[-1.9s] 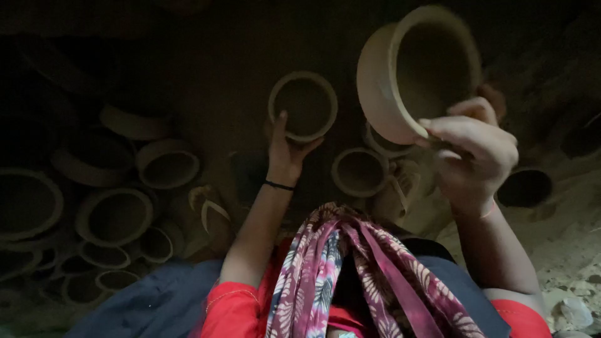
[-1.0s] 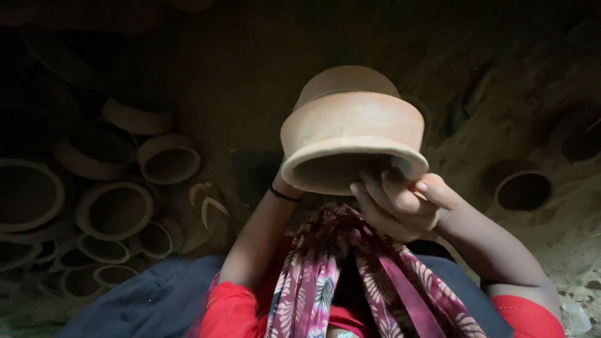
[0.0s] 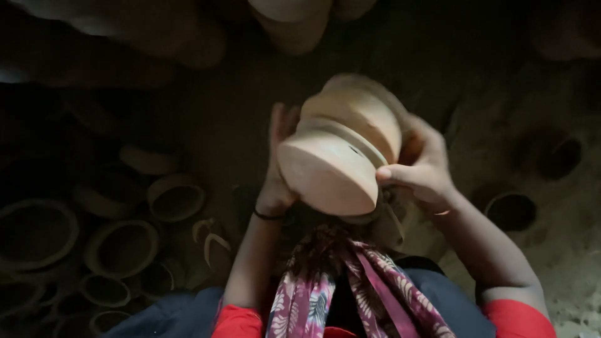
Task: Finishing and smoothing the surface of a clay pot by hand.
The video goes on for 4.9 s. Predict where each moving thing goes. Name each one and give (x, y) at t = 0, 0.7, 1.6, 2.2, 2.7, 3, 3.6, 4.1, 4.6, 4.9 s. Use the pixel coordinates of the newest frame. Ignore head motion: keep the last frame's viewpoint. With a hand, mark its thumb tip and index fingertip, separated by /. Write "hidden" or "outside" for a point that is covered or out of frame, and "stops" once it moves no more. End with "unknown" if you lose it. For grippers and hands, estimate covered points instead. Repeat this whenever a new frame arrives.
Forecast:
small round clay pot: (332, 171) (293, 12) (280, 29) hidden hidden hidden hidden hidden hidden hidden
small footed clay pot with seam: (336, 188) (336, 188) (336, 188) (336, 188) (336, 188) (352, 118) (292, 78) (300, 162) (350, 159) (310, 168)
small ring-shaped scraper: hidden (280, 223) (280, 223) (306, 200) (316, 191) (321, 193) (334, 197) (350, 203) (328, 213) (317, 218)
left hand: (304, 190)/(282, 111) outside (240, 115)/(230, 107) (273, 185)/(257, 178) (257, 189)/(240, 182) (288, 190)/(271, 181) (294, 165)/(317, 157) (298, 199)/(316, 186) (334, 236)/(339, 210) (276, 188)/(295, 173)
right hand: (378, 170)/(377, 112) (346, 5)/outside (323, 67)/(325, 54) (302, 174)/(295, 155) (313, 188)/(316, 176) (338, 187)/(351, 174) (352, 136)/(339, 145) (325, 200)/(320, 170) (341, 153)/(321, 152) (319, 205)/(318, 167)

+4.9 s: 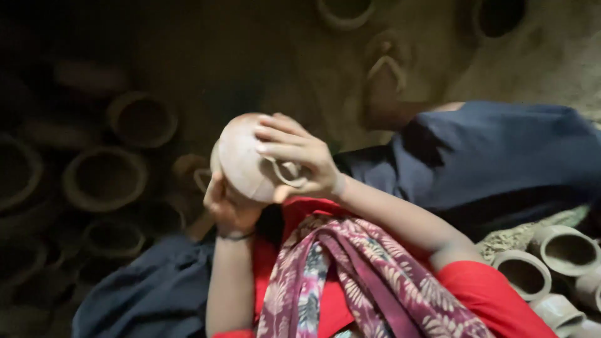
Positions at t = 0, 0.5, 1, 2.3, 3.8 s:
small footed clay pot with seam: (249, 158) (272, 174) (251, 169) (271, 159) (281, 155)
small ring-shaped scraper: (289, 171) (273, 136) (247, 124) hidden hidden
left hand: (221, 176)/(246, 133) (321, 209)/(325, 188) (274, 206)/(272, 145) (310, 201)/(312, 176) (293, 191)/(291, 168)
right hand: (278, 188)/(266, 136) (301, 146)/(280, 114) (278, 126)/(261, 91) (288, 117)/(269, 97) (276, 125)/(266, 113)

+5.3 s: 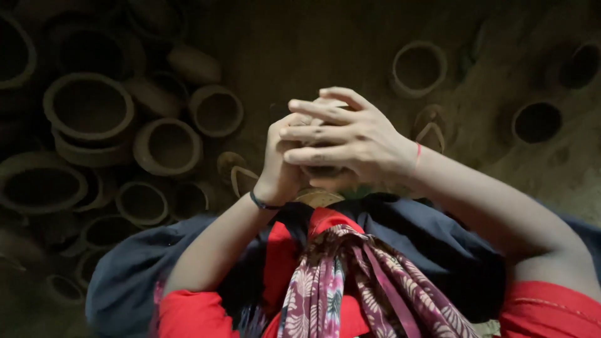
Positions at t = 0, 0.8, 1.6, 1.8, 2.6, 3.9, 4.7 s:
small footed clay pot with seam: (324, 136) (327, 134) (337, 139) (335, 142) (333, 143) (315, 135) (305, 124)
small ring-shaped scraper: hidden (352, 99) (345, 139) (353, 133) (335, 133) (346, 138) (345, 152)
left hand: (307, 119)/(327, 119) (324, 127)/(317, 145) (311, 130)/(321, 147) (308, 127)/(317, 148) (309, 125)/(318, 146) (283, 124)/(295, 130) (261, 112)/(282, 110)
right hand: (311, 182)/(292, 158) (339, 137)/(348, 71) (328, 150)/(343, 111) (330, 144)/(351, 104) (325, 146)/(333, 111) (331, 145)/(343, 113) (332, 156)/(341, 128)

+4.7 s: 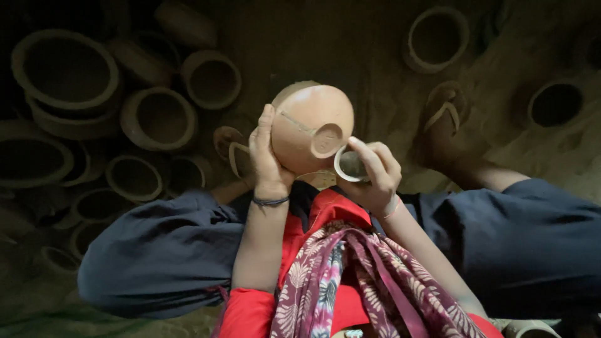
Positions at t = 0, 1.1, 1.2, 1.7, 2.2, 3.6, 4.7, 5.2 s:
small footed clay pot with seam: (312, 127) (312, 133) (312, 139) (332, 144) (309, 131) (346, 139) (335, 144) (333, 140)
small ring-shaped scraper: (353, 162) (330, 155) (328, 163) (325, 154) (322, 146) hidden (341, 135) (348, 145)
left hand: (266, 112)/(289, 110) (286, 131)/(312, 122) (286, 136)/(313, 125) (333, 168)/(339, 160) (285, 132)/(308, 118) (343, 157)/(330, 167) (313, 126)/(321, 143) (309, 123)/(319, 141)
right hand: (339, 164)/(352, 138) (314, 166)/(329, 131) (314, 171)/(321, 136) (343, 110)/(332, 100) (313, 153)/(318, 119) (359, 106)/(350, 108) (327, 138)/(343, 101) (327, 145)/(345, 114)

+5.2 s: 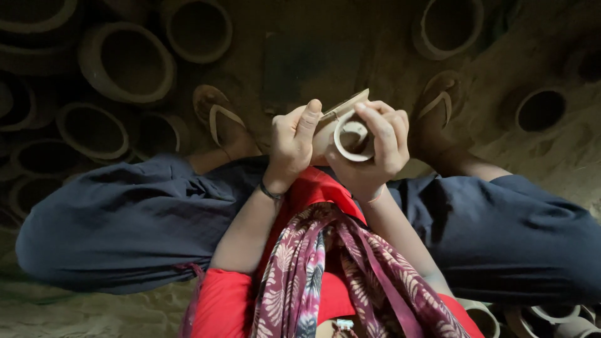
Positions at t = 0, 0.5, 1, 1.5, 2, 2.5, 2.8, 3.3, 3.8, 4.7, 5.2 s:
small footed clay pot with seam: (338, 127) (338, 128) (324, 107) (335, 119) (334, 114) (328, 106) (334, 110) (330, 108) (363, 127) (336, 126) (336, 123)
small ring-shaped scraper: (356, 136) (344, 124) (360, 146) (345, 124) (345, 127) (350, 141) (351, 129) hidden hidden (367, 118) (372, 113)
left hand: (315, 104)/(320, 125) (316, 105)/(325, 122) (296, 83)/(301, 113) (314, 100)/(317, 115) (297, 84)/(308, 111) (280, 74)/(298, 91) (292, 85)/(310, 92) (284, 98)/(324, 97) (359, 141)/(356, 141) (315, 115)/(338, 103) (317, 122)/(342, 106)
right hand: (332, 131)/(361, 102) (329, 130)/(352, 95) (346, 160)/(365, 123) (327, 135)/(343, 102) (334, 128)/(351, 100) (337, 140)/(352, 115) (330, 129)/(355, 101) (323, 130)/(341, 108) (379, 95)/(370, 93) (355, 127)/(358, 93) (365, 113)/(361, 91)

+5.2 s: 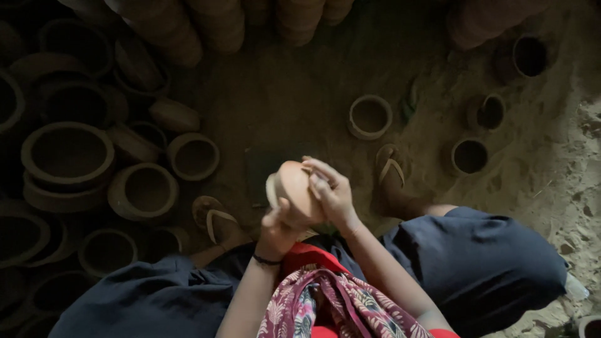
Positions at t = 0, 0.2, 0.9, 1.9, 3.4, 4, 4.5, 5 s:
small footed clay pot with seam: (295, 193) (298, 192) (317, 203) (291, 193) (293, 202) (296, 201) (280, 212) (299, 197)
left hand: (278, 197)/(298, 181) (289, 196)/(303, 181) (324, 235)/(328, 232) (275, 185)/(294, 182) (279, 190)/(293, 187) (298, 192)/(306, 199) (257, 190)/(280, 186) (309, 197)/(312, 197)
right hand: (313, 180)/(306, 166) (306, 182)/(306, 163) (323, 168)/(309, 170) (297, 179)/(294, 169) (295, 178)/(292, 167) (296, 171)/(291, 167) (276, 206)/(272, 192) (303, 169)/(297, 166)

